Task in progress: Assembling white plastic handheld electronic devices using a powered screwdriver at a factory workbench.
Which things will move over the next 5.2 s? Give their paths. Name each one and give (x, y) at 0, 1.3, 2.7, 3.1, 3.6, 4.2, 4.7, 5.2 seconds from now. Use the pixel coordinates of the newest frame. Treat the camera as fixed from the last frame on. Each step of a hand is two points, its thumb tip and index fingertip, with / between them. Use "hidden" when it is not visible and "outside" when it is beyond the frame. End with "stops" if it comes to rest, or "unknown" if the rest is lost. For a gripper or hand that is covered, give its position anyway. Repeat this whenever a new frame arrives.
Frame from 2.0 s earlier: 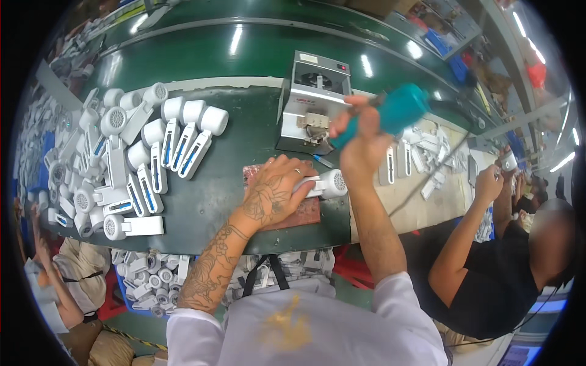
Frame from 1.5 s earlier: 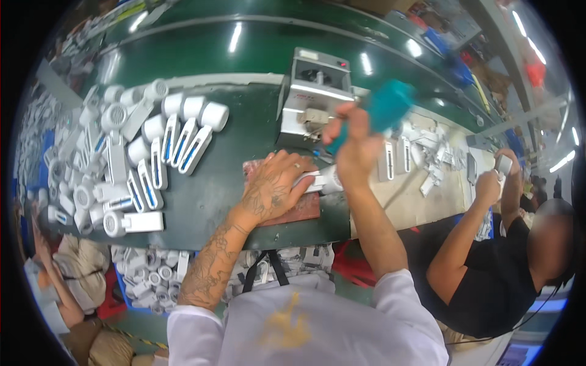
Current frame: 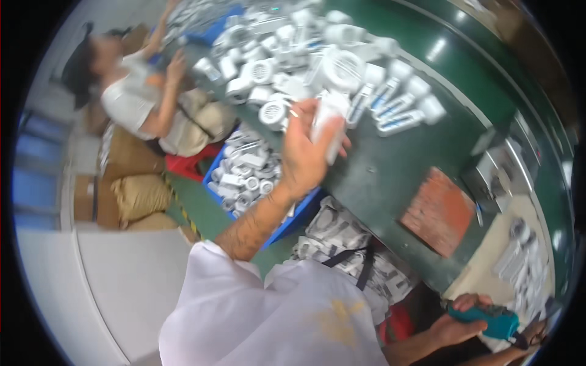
teal electric screwdriver: (485, 320) (487, 329) (536, 174) (534, 212) (528, 209) (542, 185) (529, 231) (521, 232)
white handheld fan: hidden (521, 250) (464, 216) (465, 216) (466, 214) (467, 217) (468, 215) (461, 212)
left hand: (331, 124)/(318, 108) (507, 259)/(508, 237) (451, 224)/(460, 204) (450, 224)/(464, 204) (453, 223)/(461, 204) (452, 216)/(465, 205) (454, 220)/(461, 205) (448, 219)/(461, 203)
right hand: (483, 330)/(482, 295) (478, 332)/(485, 297) (529, 162)/(512, 161) (531, 204)/(511, 186) (521, 201)/(501, 193) (537, 174)/(520, 167) (526, 230)/(507, 204) (517, 228)/(499, 214)

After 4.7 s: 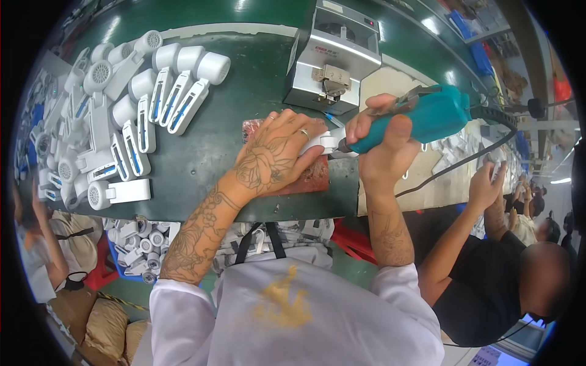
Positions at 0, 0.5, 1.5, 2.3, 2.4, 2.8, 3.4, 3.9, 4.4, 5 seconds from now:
teal electric screwdriver: (417, 119) (408, 122) (421, 217) (447, 212) (456, 181) (401, 54) (410, 104) (402, 110) (424, 79) (424, 114)
white handheld fan: (406, 150) (406, 150) (406, 150) (348, 160) (330, 154) (321, 155) stops
left hand: (320, 150)/(320, 130) (314, 152)/(319, 128) (255, 80)/(247, 48) (339, 162)/(336, 146) (320, 157)/(320, 138) (325, 164)/(319, 137) (323, 161)/(316, 134) (325, 162)/(315, 136) (319, 156)/(313, 134) (315, 153)/(311, 136)
right hand: (410, 123)/(371, 102) (398, 123)/(368, 116) (407, 236)/(381, 198) (450, 225)/(411, 179) (462, 195)/(417, 140) (388, 49)/(361, 48) (405, 109)/(364, 87) (394, 113)/(360, 104) (412, 71)/(374, 59) (418, 109)/(376, 93)

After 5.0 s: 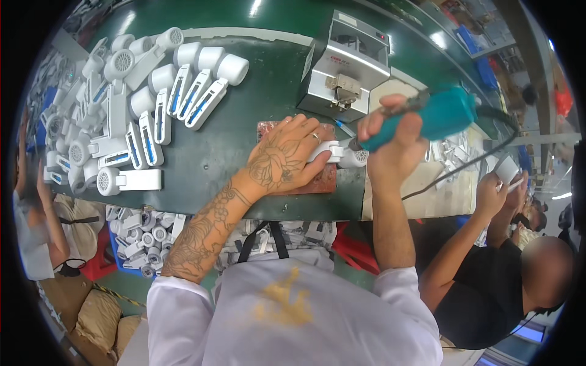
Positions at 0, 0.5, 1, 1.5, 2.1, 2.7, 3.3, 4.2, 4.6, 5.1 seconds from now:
teal electric screwdriver: (424, 118) (411, 133) (435, 181) (438, 231) (430, 239) (427, 219) (440, 242) (447, 212) (435, 162) (421, 143)
white handheld fan: (331, 153) (338, 151) (322, 178) (47, 89) hidden hidden hidden hidden hidden hidden
white handheld fan: hidden hidden hidden hidden (420, 139) (393, 158) (464, 142) hidden hidden hidden
white handheld fan: hidden hidden hidden hidden (436, 132) (436, 132) (436, 132) (362, 159) (332, 163) (327, 163)
left hand: (323, 155)/(320, 139) (327, 157)/(328, 139) (320, 183)/(322, 163) (54, 87)/(46, 91) (413, 149)/(400, 127) (358, 163)/(363, 149) (460, 156)/(457, 142) (357, 170)/(355, 153) (331, 173)/(330, 154) (333, 172)/(330, 151)
right hand: (418, 113)/(381, 100) (400, 139)/(372, 128) (445, 184)/(413, 155) (439, 241)/(412, 205) (415, 257)/(399, 216) (408, 234)/(396, 200) (418, 243)/(422, 222) (445, 222)/(419, 188) (446, 180)/(398, 124) (425, 155)/(380, 113)

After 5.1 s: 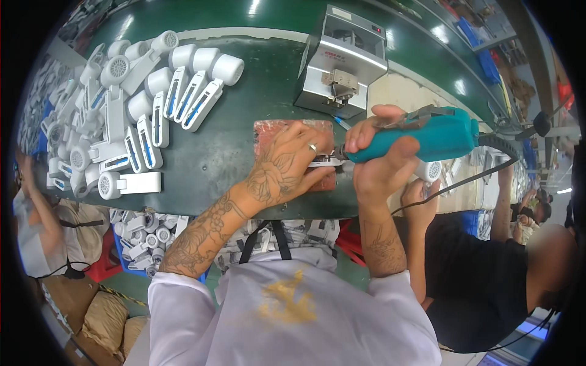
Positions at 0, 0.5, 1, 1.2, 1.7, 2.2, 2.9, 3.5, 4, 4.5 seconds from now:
teal electric screwdriver: (417, 138) (416, 135) (441, 102) (419, 59) (430, 69) (395, 61) (401, 100) (402, 61) (423, 119) (408, 123)
white handheld fan: (324, 160) (323, 162) (330, 152) (330, 147) (332, 145) (327, 147) (330, 149) (329, 147) (332, 146) (327, 146)
left hand: (330, 169)/(326, 148) (329, 170)/(322, 152) (326, 160)/(322, 145) (327, 149)/(324, 136) stops
right hand: (419, 151)/(374, 108) (418, 150)/(371, 106) (450, 103)/(400, 67) (412, 54)/(380, 44) (408, 63)/(375, 53) (385, 54)/(361, 62) (389, 104)/(362, 101) (391, 57)/(368, 52) (420, 115)/(385, 98) (401, 131)/(368, 121)

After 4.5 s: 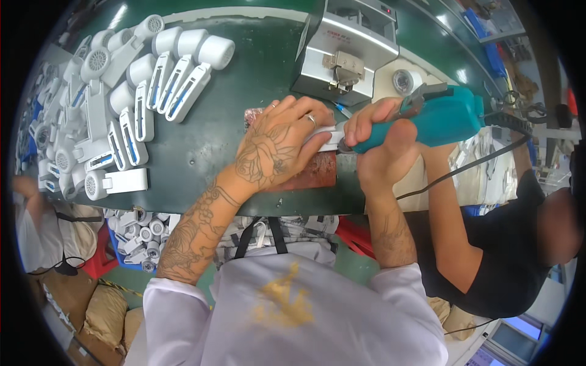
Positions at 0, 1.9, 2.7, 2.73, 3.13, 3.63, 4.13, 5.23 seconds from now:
teal electric screwdriver: (423, 120) (416, 100) (445, 205) (444, 205) (467, 173) (417, 49) (433, 87) (421, 55)
white handheld fan: (406, 87) hidden (425, 134) (425, 140) (359, 161) (334, 151) (336, 140) (334, 145)
left hand: (324, 138)/(326, 123) (125, 15)/(124, 4) (403, 136)/(407, 115) (397, 142)/(402, 119) (334, 166)/(332, 147) (333, 152)/(333, 128) (333, 149)/(329, 121) (331, 142)/(334, 121)
right hand: (416, 130)/(376, 114) (408, 99)/(397, 91) (433, 205)/(425, 179) (432, 204)/(426, 179) (476, 185)/(428, 129) (404, 41)/(379, 38) (428, 81)/(386, 66) (407, 45)/(381, 44)

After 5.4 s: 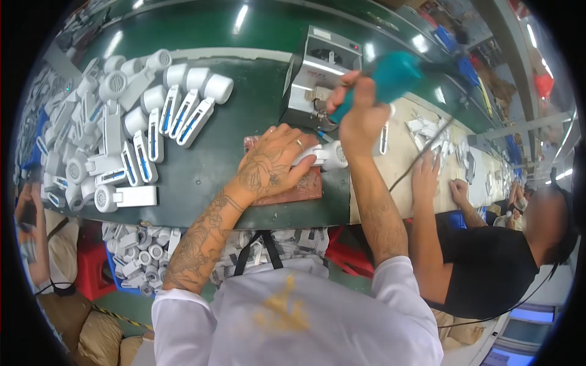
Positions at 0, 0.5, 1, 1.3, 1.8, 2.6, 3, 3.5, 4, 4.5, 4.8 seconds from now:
teal electric screwdriver: (380, 84) (390, 129) (384, 127) (425, 199) (412, 215) (412, 237) (416, 206) (389, 78) (397, 105) (384, 116) (381, 115)
white handheld fan: (317, 156) (320, 154) (310, 154) (286, 152) (56, 104) hidden hidden hidden hidden hidden hidden
white handheld fan: (384, 135) (384, 135) (384, 135) (384, 135) (384, 135) (389, 128) (347, 162) (316, 163) stops
left hand: (310, 159)/(313, 142) (317, 161)/(315, 147) (310, 163)/(309, 141) (275, 166)/(268, 142) (65, 90)/(53, 92) (390, 139)/(378, 125) (340, 169)/(337, 157) (315, 160)/(313, 150) stops
right hand: (374, 79)/(350, 83) (385, 132)/(356, 121) (366, 128)/(349, 126) (440, 208)/(408, 178) (414, 226)/(388, 198) (402, 250)/(384, 222) (412, 217)/(385, 190) (380, 75)/(359, 70) (389, 102)/(358, 95) (377, 118)/(349, 115) (375, 116)/(348, 116)

